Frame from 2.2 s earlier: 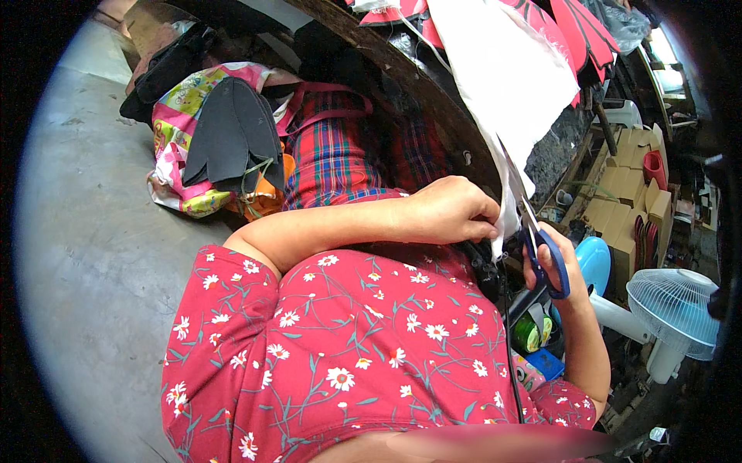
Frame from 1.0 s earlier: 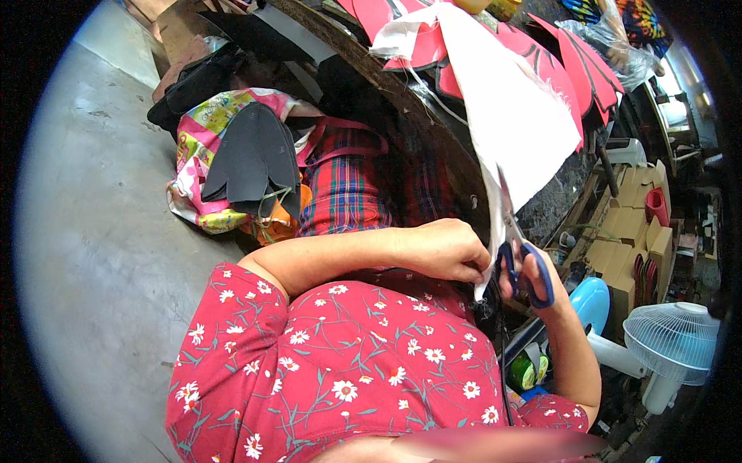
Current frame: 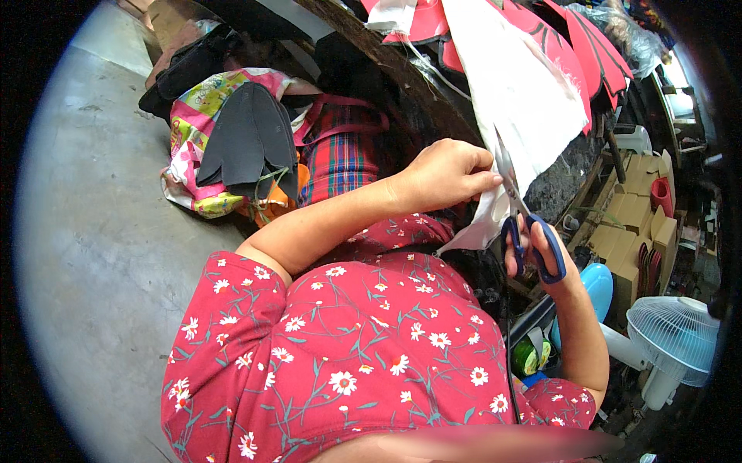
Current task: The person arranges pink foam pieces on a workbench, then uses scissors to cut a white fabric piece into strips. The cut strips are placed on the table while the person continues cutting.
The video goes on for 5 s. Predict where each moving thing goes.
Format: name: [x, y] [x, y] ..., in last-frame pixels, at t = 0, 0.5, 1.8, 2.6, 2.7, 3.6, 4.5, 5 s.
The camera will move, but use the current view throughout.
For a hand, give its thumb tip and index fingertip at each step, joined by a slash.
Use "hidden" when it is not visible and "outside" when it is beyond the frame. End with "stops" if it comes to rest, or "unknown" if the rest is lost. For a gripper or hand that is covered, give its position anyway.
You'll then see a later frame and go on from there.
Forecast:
blue-handled scissors: [519, 208] [515, 195] [514, 182] [526, 158] [527, 157] [530, 99] [533, 61] [537, 64]
large white fabric piece: [522, 104] [520, 104] [531, 124] [536, 114] [537, 114] [538, 109] [526, 132] [520, 135]
left hand: [496, 180]/[480, 185] [489, 208]/[480, 200] [493, 168]/[486, 162] [490, 199]/[489, 189] [489, 199]/[489, 189] [487, 214]/[490, 205] [480, 189]/[480, 180] [490, 169]/[467, 146]
right hand: [532, 221]/[511, 238] [517, 208]/[508, 222] [509, 207]/[510, 210] [530, 172]/[519, 188] [531, 171]/[519, 187] [534, 113]/[529, 140] [544, 58]/[532, 100] [546, 63]/[543, 103]

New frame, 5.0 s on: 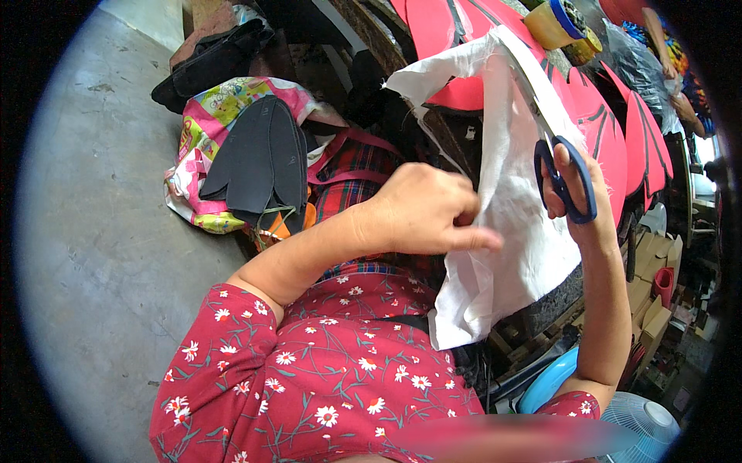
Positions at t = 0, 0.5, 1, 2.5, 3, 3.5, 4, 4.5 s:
blue-handled scissors: [550, 137] [546, 141] [548, 165] [603, 232] [600, 214] [582, 212] [591, 207] [589, 177]
large white fabric piece: [518, 203] [511, 214] [508, 220] [525, 225] [531, 222] [526, 230] [525, 216] [526, 219]
left hand: [482, 233]/[465, 205] [489, 155]/[510, 107] [482, 158]/[509, 120] [550, 88]/[554, 68] [551, 103]/[549, 99] [549, 122]/[546, 129] [544, 108]/[542, 98] [529, 95]/[528, 83]
right hand: [558, 140]/[546, 174] [555, 152]/[536, 179] [550, 188]/[541, 206] [607, 271]/[579, 248] [600, 245]/[580, 228] [573, 253]/[568, 235] [586, 233]/[584, 238] [586, 191]/[582, 208]

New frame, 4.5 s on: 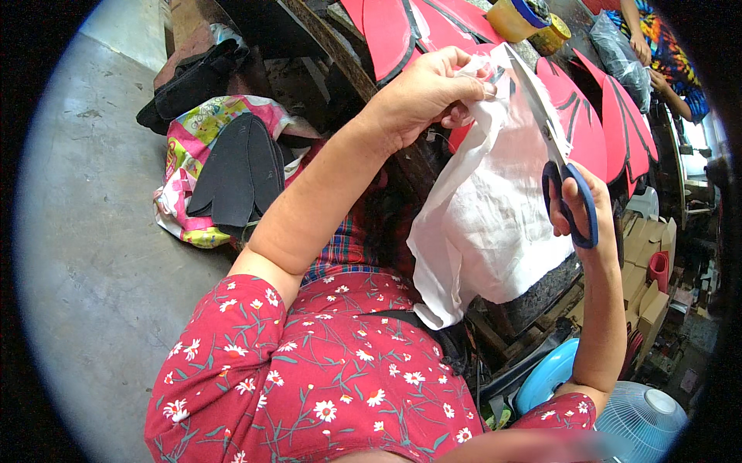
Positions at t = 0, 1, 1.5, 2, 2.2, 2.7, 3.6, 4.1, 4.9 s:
blue-handled scissors: [559, 162] [553, 210] [550, 205] [550, 216] [571, 219] [548, 232] [554, 241] [545, 244] [540, 238]
large white fabric piece: [499, 208] [505, 176] [494, 173] [491, 178] [496, 181] [497, 199] [500, 202] [498, 189] [497, 180]
white fabric offcut: hidden [383, 197] [161, 150] [199, 156] [185, 166] stops
left hand: [491, 88]/[492, 77] [327, 158]/[337, 126] [124, 168]/[122, 156] [171, 172]/[144, 172] [279, 123]/[264, 91] [487, 97]/[490, 86] [528, 102]/[524, 97] [491, 84]/[494, 68] [504, 60]/[523, 56]
right hand: [557, 176]/[556, 193] [523, 220]/[552, 212] [523, 217]/[550, 210] [527, 219]/[548, 213] [539, 218]/[559, 218] [526, 237]/[551, 233] [533, 241]/[556, 239] [520, 251]/[544, 244] [515, 250]/[543, 244]

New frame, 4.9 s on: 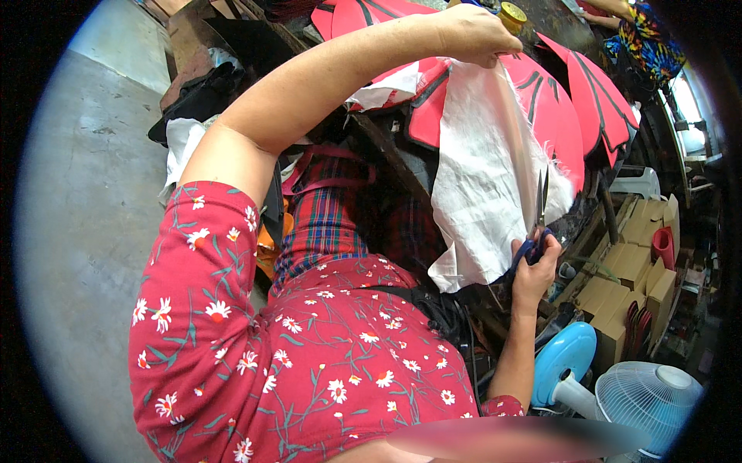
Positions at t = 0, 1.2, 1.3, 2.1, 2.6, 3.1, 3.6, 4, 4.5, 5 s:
blue-handled scissors: [539, 229] [557, 232] [555, 234] [588, 194] [517, 226] [539, 230] [546, 248] [553, 250] [587, 225] [534, 220]
large white fabric piece: [489, 174] [491, 144] [486, 144] [509, 126] [497, 128] [499, 123] [507, 113] [508, 111] [500, 136] [506, 123]
left hand: [484, 56]/[502, 50] [478, 8]/[476, 3] [469, 6]/outside outside [397, 34]/[404, 23] [410, 32]/[410, 26] [415, 4]/outside outside [435, 28]/[426, 13] [430, 13]/[425, 4]
right hand: [515, 243]/[543, 235] [525, 237]/[549, 230] [523, 237]/[545, 229] [556, 200]/[576, 196] [495, 249]/[526, 231] [507, 245]/[532, 231] [521, 259]/[540, 250] [522, 259]/[539, 253] [558, 233]/[567, 232] [514, 238]/[541, 227]

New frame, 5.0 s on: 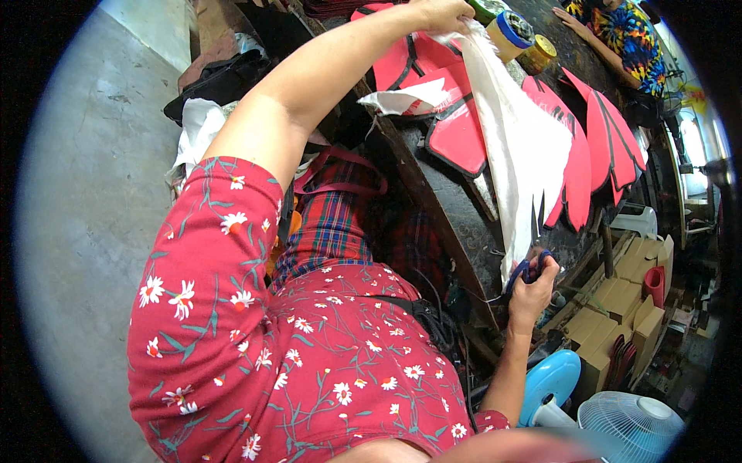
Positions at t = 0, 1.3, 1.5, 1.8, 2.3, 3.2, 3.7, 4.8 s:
blue-handled scissors: [536, 247] [622, 210] [620, 217] [600, 229] [598, 229] [600, 234] [601, 238] [592, 235]
large white fabric piece: [522, 150] [558, 158] [561, 180] [547, 187] [542, 182] [544, 185] stops
right hand: [515, 262]/[542, 254] [591, 210]/[601, 196] [591, 211]/[602, 206] [574, 221]/[584, 225] [570, 222]/[584, 228] [577, 223]/[588, 230] [572, 230]/[588, 236] [568, 229]/[587, 232]

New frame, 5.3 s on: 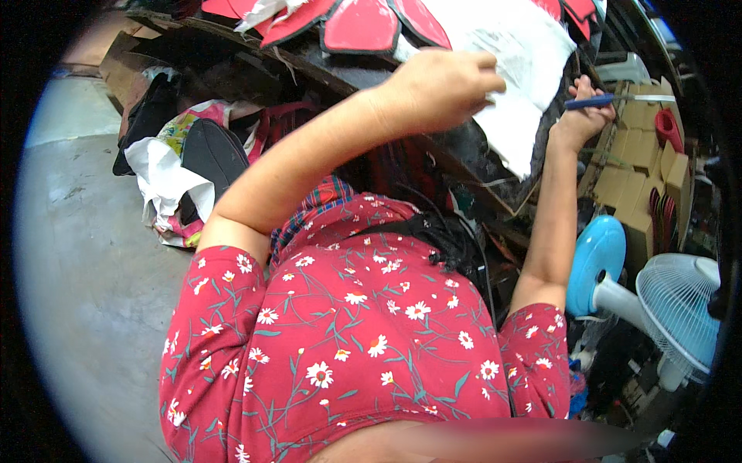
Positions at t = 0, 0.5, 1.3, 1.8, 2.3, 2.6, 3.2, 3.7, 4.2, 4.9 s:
blue-handled scissors: [610, 100] [562, 153] [566, 158] [520, 132] [542, 178] [534, 184] [544, 191] [541, 233] [517, 242] [514, 227]
large white fabric piece: [512, 64] [502, 85] [501, 87] [495, 80] [504, 99] [504, 100] [487, 83] [491, 88] [497, 92] [503, 94]
left hand: [482, 102]/[495, 89] [484, 142]/[485, 136] [482, 145]/[488, 137] [485, 146]/[490, 136] [482, 149]/[491, 136] [483, 146]/[496, 134] [488, 171]/[501, 151] [490, 163]/[497, 114] [493, 173]/[495, 100] [497, 188]/[487, 105]
right hand: [587, 78]/[594, 91] [528, 165]/[548, 155] [529, 182]/[547, 166] [511, 153]/[527, 135] [515, 210]/[527, 193] [515, 211]/[527, 191] [507, 217]/[530, 191] [550, 256]/[523, 247] [516, 268]/[508, 269] [521, 250]/[499, 252]

